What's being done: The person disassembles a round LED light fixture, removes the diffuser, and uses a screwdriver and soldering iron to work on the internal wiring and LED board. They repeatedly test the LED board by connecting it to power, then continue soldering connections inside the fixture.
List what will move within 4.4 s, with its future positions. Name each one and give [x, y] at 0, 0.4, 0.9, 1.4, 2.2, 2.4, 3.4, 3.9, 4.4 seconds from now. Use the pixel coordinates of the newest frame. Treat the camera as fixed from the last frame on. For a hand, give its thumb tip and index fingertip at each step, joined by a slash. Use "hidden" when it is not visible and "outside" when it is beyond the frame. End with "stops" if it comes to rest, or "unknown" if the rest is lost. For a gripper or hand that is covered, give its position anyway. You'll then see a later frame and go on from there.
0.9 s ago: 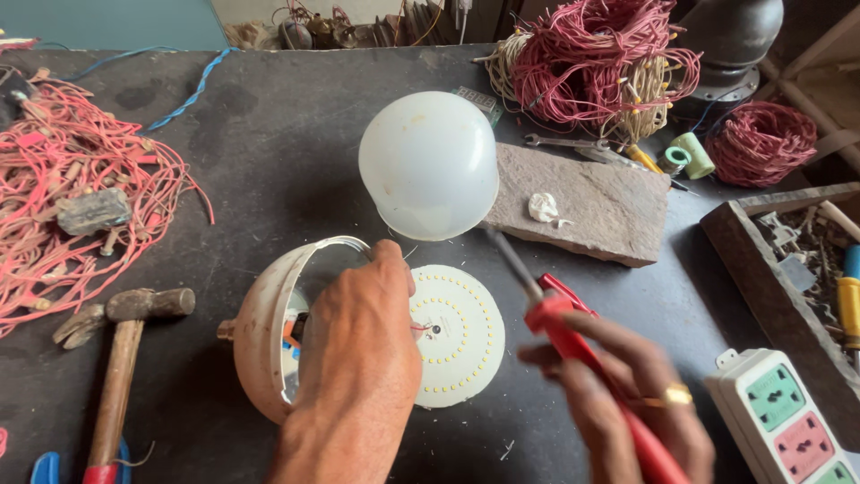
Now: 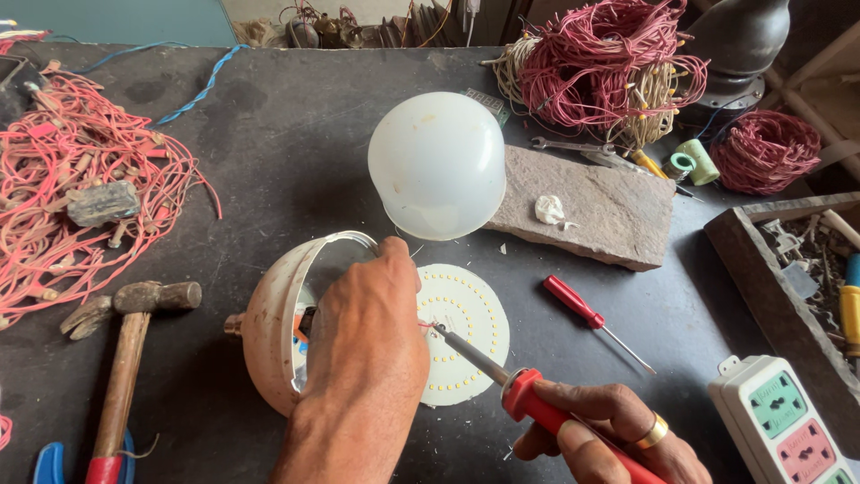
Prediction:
red-handled soldering iron: [535, 398] [532, 398] [531, 398] [531, 397] [532, 399] [548, 390] [615, 320] [582, 320] [550, 343]
left hand: [397, 294]/[389, 271] [401, 304]/[387, 271] [403, 307]/[388, 275] [406, 309]/[389, 269] [404, 300]/[391, 270] [398, 296]/[388, 263] [397, 295]/[394, 297] [395, 328]/[390, 338] [407, 342]/[401, 336]
right hand: [587, 433]/[558, 404] [582, 431]/[554, 402] [580, 428]/[553, 400] [584, 429]/[556, 400] [584, 431]/[555, 405] [604, 417]/[574, 391] [652, 378]/[633, 324] [601, 369]/[589, 322] [582, 384]/[557, 346]

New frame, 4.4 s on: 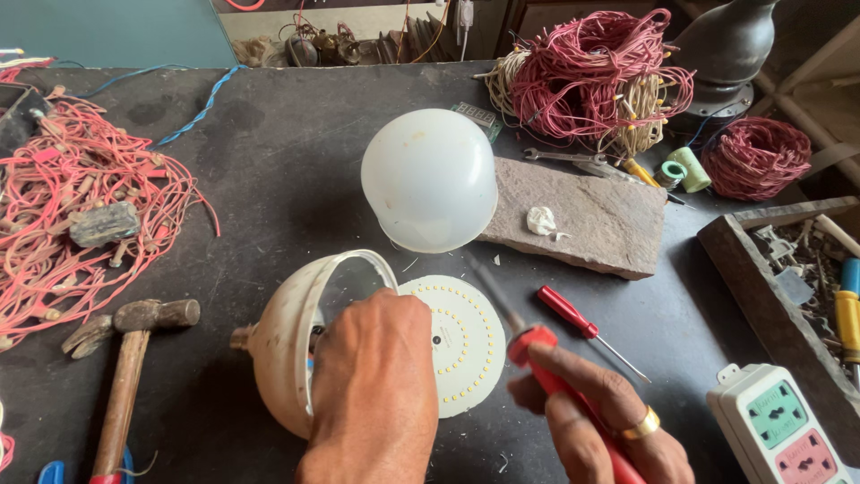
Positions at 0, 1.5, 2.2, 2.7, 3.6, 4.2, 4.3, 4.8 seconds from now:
red-handled soldering iron: [540, 358] [522, 420] [517, 426] [517, 424] [553, 409] outside outside [826, 292]
left hand: [400, 360]/[394, 354] [400, 371]/[394, 366] [396, 360]/[394, 364] [395, 355]/[398, 359] [399, 357]/[401, 355] [402, 336]/[406, 336] [399, 343]/[406, 334] [403, 336]/[405, 335]
right hand: [572, 398]/[548, 360] [570, 449]/[552, 424] [558, 435]/[535, 445] [570, 445]/[542, 433] [609, 440]/[590, 413] outside outside outside/[846, 329]

